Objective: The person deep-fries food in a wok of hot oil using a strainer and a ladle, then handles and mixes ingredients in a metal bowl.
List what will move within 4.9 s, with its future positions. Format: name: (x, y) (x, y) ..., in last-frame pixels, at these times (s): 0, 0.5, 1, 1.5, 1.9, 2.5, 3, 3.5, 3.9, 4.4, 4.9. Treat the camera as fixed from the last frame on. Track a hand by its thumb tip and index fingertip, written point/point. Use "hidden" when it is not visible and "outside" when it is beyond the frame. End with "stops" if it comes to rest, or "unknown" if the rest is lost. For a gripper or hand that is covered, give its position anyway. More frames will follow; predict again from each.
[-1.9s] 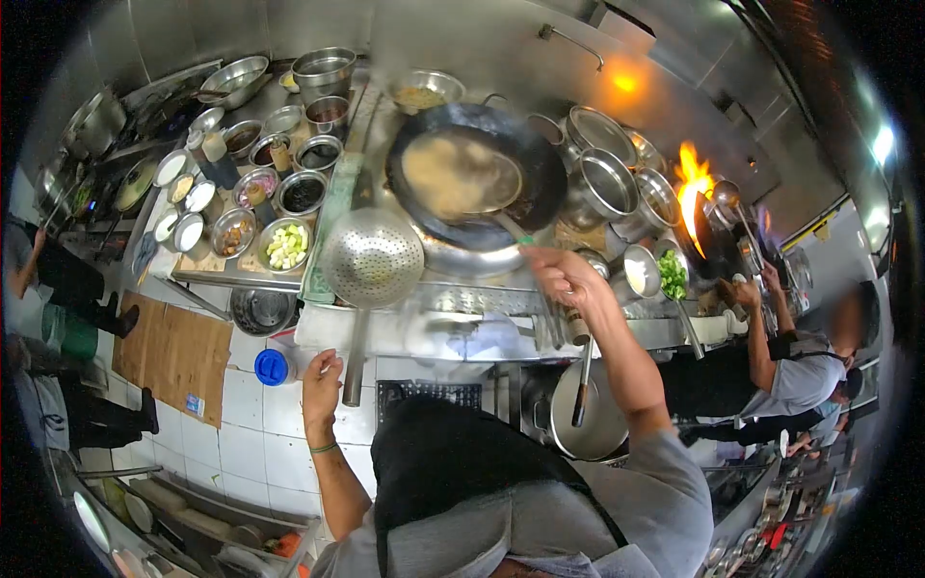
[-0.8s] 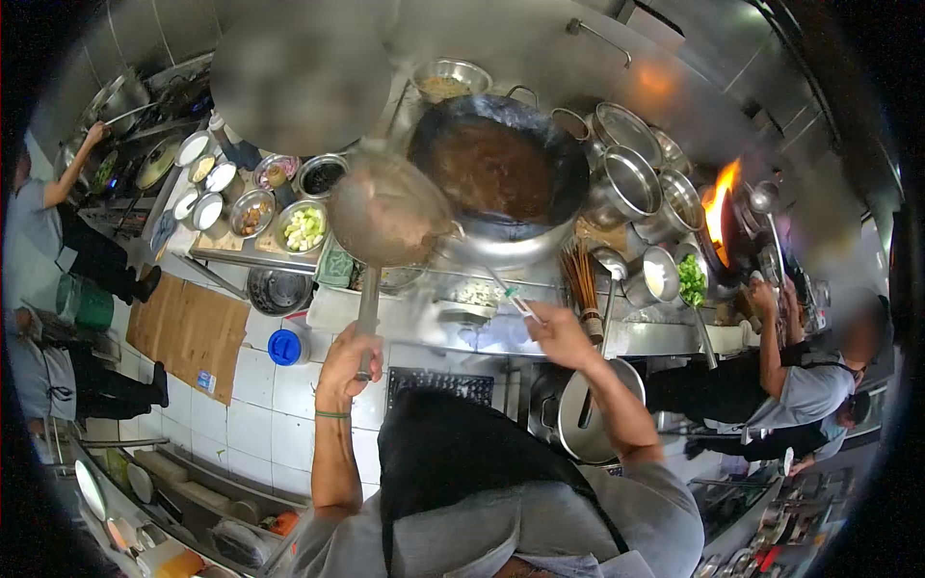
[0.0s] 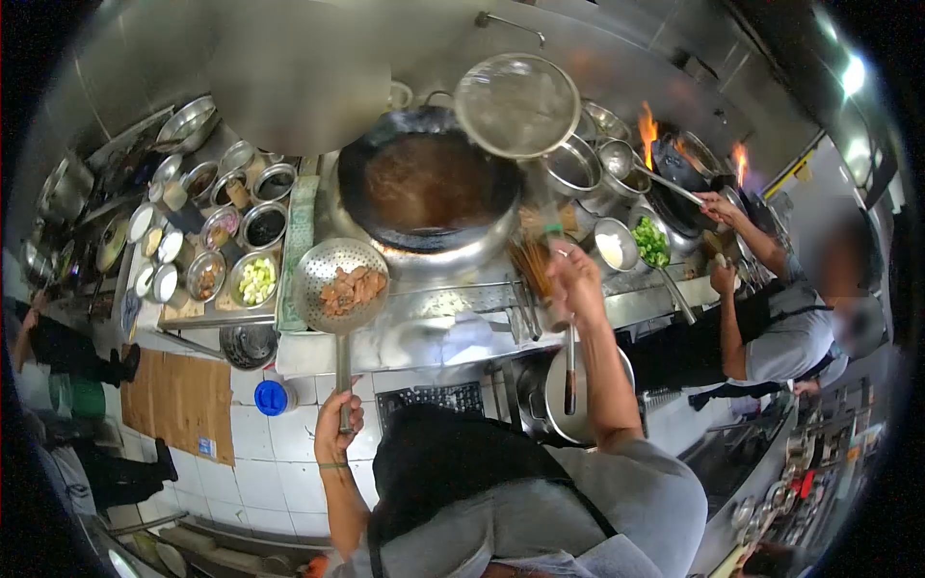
wire mesh strainer: (517, 105) (571, 146) stops
perforated metal skimmer: (341, 285) (343, 283) (352, 281) (341, 283) (315, 278) (313, 269) (328, 288) (347, 275) stops
long-handled steel ladle: (560, 247) (560, 247) (560, 250) (563, 250) (359, 230) (394, 148) (327, 284) (407, 288) (574, 373) (688, 517) (711, 577)
left hand: (344, 392)/(353, 383) (313, 421)/(318, 418) (380, 484)/(378, 476) (342, 387)/(357, 388) (337, 399)/(335, 393) (332, 410)/(330, 395) (339, 409)/(342, 402) (348, 384)/(334, 367) (441, 397)/(427, 367) (549, 516)/(551, 496) (552, 488)/(551, 473)
right hand: (560, 253)/(552, 249) (623, 243)/(598, 242) (563, 352)/(564, 351) (550, 409)/(556, 412) (409, 397)/(419, 398) (391, 373)/(398, 351) (395, 401)/(374, 401) (459, 466)/(444, 449) (559, 529)/(555, 515) outside/(636, 575) outside

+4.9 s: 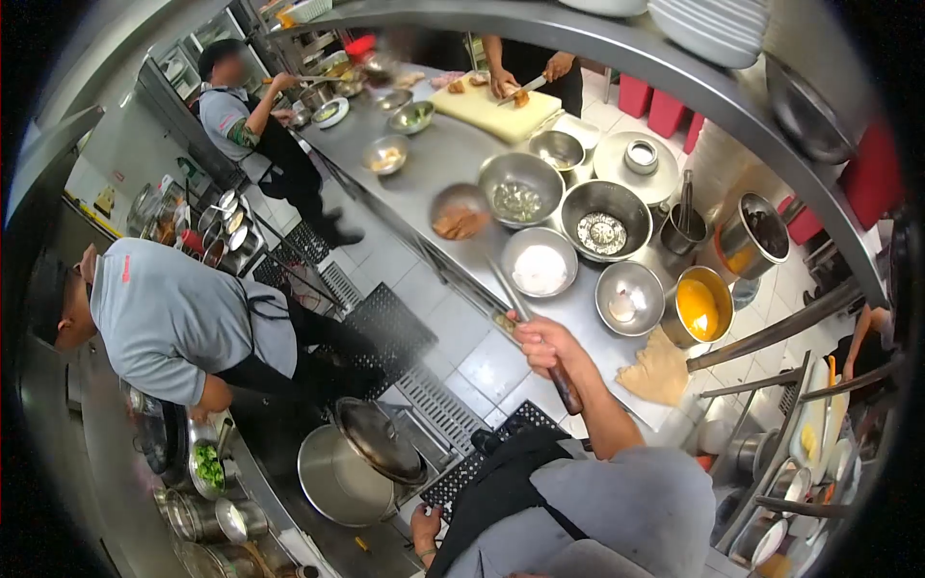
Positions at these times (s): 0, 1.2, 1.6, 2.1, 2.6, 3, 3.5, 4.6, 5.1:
long-handled steel ladle: (460, 212) (489, 179) (361, 469) (267, 558) stops
steel bowl of white battered food: (539, 263) (539, 263) (539, 263) (539, 263) (539, 263) (539, 263) (539, 263) outside outside
left hand: (437, 506)/(426, 505) (470, 516)/(459, 516) (463, 536)/(453, 534) outside outside (420, 556)/(411, 552) (462, 501)/(452, 491) outside outside
right hand: (524, 324)/(514, 315) (532, 339)/(539, 335) (481, 461)/(484, 458) (326, 561)/(321, 552) (386, 555)/(381, 556) (483, 417)/(482, 416) (554, 300)/(551, 303) outside/(438, 570) outside

